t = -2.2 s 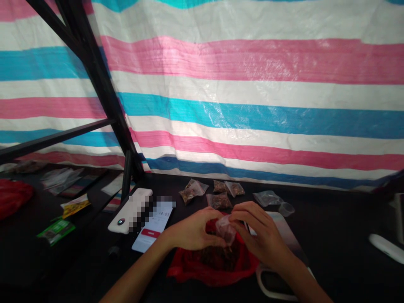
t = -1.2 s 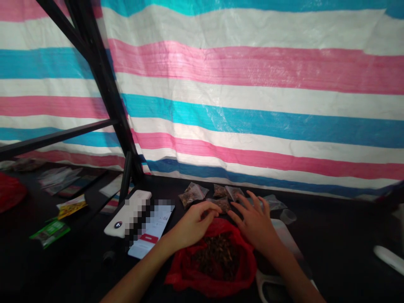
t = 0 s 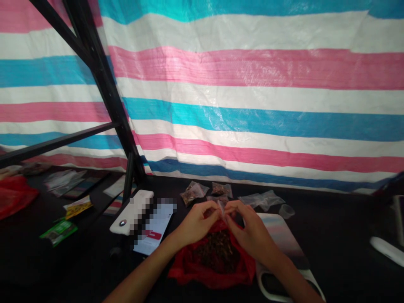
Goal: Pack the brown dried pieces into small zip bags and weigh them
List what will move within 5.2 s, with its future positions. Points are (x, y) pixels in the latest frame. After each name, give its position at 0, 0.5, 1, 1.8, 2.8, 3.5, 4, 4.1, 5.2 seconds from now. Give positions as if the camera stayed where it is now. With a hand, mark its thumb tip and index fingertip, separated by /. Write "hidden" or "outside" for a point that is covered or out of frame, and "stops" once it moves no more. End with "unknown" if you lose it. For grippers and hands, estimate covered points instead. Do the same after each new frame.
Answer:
red plastic bag of brown dried pieces: (213, 257) (213, 257) (213, 257) (213, 257) (213, 257) (220, 243) (215, 248) stops
small clear zip bag: (221, 210) (222, 209) (221, 219) (224, 226) (250, 198) stops
left hand: (222, 212)/(224, 218) (215, 217)/(211, 221) (206, 226)/(214, 220) (227, 253)/(234, 224) (205, 236)/(213, 223) (206, 205)/(210, 208) (207, 205)/(214, 210) (208, 202)/(213, 206) (216, 200)/(211, 207)
right hand: (228, 215)/(224, 214) (235, 209)/(233, 207) (230, 213)/(225, 201) (233, 223)/(227, 208) (262, 191)/(260, 185) (239, 210)/(233, 210) (221, 204)/(217, 198) (221, 202)/(218, 198) (226, 205)/(217, 193)

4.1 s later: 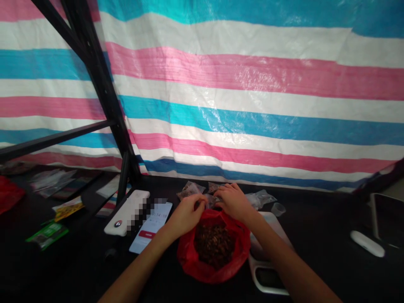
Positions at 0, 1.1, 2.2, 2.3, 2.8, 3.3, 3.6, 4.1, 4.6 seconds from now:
small clear zip bag: (213, 201) (211, 202) (209, 199) (210, 202) (218, 227) (218, 221) (222, 209) (239, 195) (240, 190)
small clear zip bag: (187, 192) (187, 192) (187, 192) (187, 192) (187, 192) (187, 192) (187, 192) (188, 194) (214, 200)
left hand: (204, 201)/(209, 205) (213, 199)/(207, 206) (212, 199)/(212, 201) (216, 208)/(215, 199) (219, 245)/(217, 222) (223, 238)/(219, 215) (221, 219)/(218, 209) (188, 203)/(188, 189) (205, 207)/(213, 193)
right hand: (217, 201)/(214, 197) (222, 204)/(214, 193) (223, 213)/(219, 215) (230, 214)/(223, 216) (220, 215)/(216, 216) (229, 217)/(218, 208) (235, 200)/(229, 199) (250, 187)/(251, 181) (225, 200)/(220, 199)

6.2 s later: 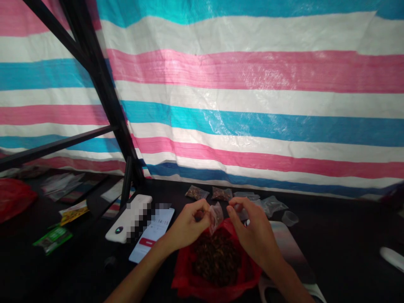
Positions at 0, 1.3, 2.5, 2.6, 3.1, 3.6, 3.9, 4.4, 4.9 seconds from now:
small clear zip bag: (215, 216) (219, 231) (229, 205) (227, 205) (227, 205) (227, 205) hidden hidden hidden
small clear zip bag: (197, 193) (197, 193) (197, 193) (198, 198) (205, 201) (217, 220) (217, 221) (219, 220) (216, 224)
left hand: (212, 214)/(209, 220) (225, 252)/(224, 238) (199, 212)/(203, 201) (198, 212)/(200, 207) (204, 203)/(204, 205) (221, 220)/(218, 223) (214, 221)/(213, 225) (222, 227)/(215, 226) (218, 226)/(214, 230)
right hand: (230, 207)/(229, 204) (228, 220)/(222, 216) (248, 198)/(245, 196) (247, 198)/(243, 196) (232, 206)/(228, 208) (220, 217)/(220, 222) (219, 219)/(219, 225) stops

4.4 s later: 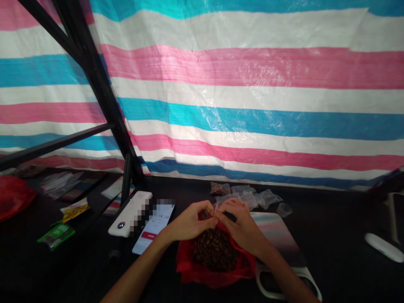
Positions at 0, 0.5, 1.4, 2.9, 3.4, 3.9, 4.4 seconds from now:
small clear zip bag: (217, 212) (215, 215) (214, 197) (218, 225) (217, 231) (216, 215) (223, 198)
left hand: (220, 220)/(214, 220) (216, 219)/(212, 223) (206, 205)/(202, 210) (221, 246)/(226, 223) (220, 262)/(232, 217) (220, 229)/(224, 215) (220, 209)/(223, 192)
right hand: (215, 212)/(216, 221) (216, 213)/(217, 221) (224, 203)/(223, 199) (224, 220)/(217, 211) (224, 223)/(215, 216) (229, 214)/(221, 208) (258, 187)/(255, 182)

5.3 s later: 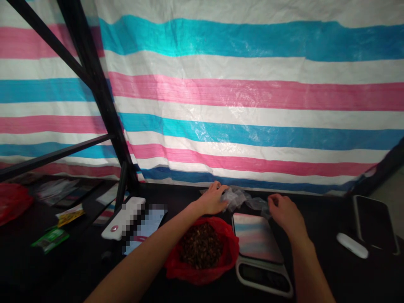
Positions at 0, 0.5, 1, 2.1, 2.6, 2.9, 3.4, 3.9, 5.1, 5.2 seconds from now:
small clear zip bag: (232, 198) (244, 201) (237, 202) (237, 202) hidden hidden hidden hidden hidden hidden
small clear zip bag: (205, 192) (205, 192) hidden (196, 195) (200, 196) (197, 195) (208, 214) (213, 221) (206, 227) (207, 229)
left hand: (227, 204)/(229, 189) (240, 208)/(246, 205) (223, 197)/(221, 186) (202, 200)/(202, 188) (204, 196)/(205, 187) (203, 197)/(202, 184) (195, 213)/(204, 192) (213, 241)/(219, 225) (213, 248)/(218, 238) (213, 251)/(219, 239)
right hand: (269, 198)/(267, 200) (259, 202)/(256, 202) (265, 200)/(264, 203) (273, 244)/(279, 228) (209, 200)/(207, 200) (209, 198)/(211, 188) (219, 214)/(218, 209) (217, 228)/(205, 221) (206, 217)/(196, 206) (206, 218)/(196, 206)

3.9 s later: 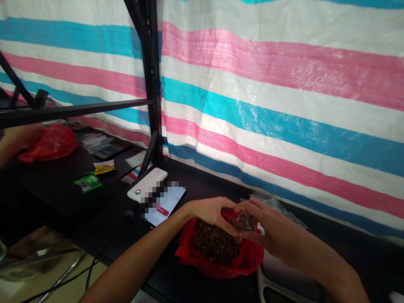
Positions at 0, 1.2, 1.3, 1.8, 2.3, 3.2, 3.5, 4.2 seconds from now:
small clear zip bag: (245, 222) (236, 226) (237, 229) (234, 223) (235, 223) (238, 219) (250, 202) (233, 201)
left hand: (239, 242)/(246, 227) (235, 249)/(242, 240) (235, 252)/(244, 242) (236, 252)/(242, 242) (240, 257)/(243, 238) (241, 251)/(238, 231) (237, 207)/(243, 205) (191, 245)/(189, 221)
right hand: (246, 231)/(233, 218) (241, 217)/(228, 200) (241, 217)/(228, 200) (241, 216)/(223, 211) (241, 220)/(223, 206) (248, 212)/(231, 204) (262, 193)/(253, 184) (246, 232)/(239, 220)

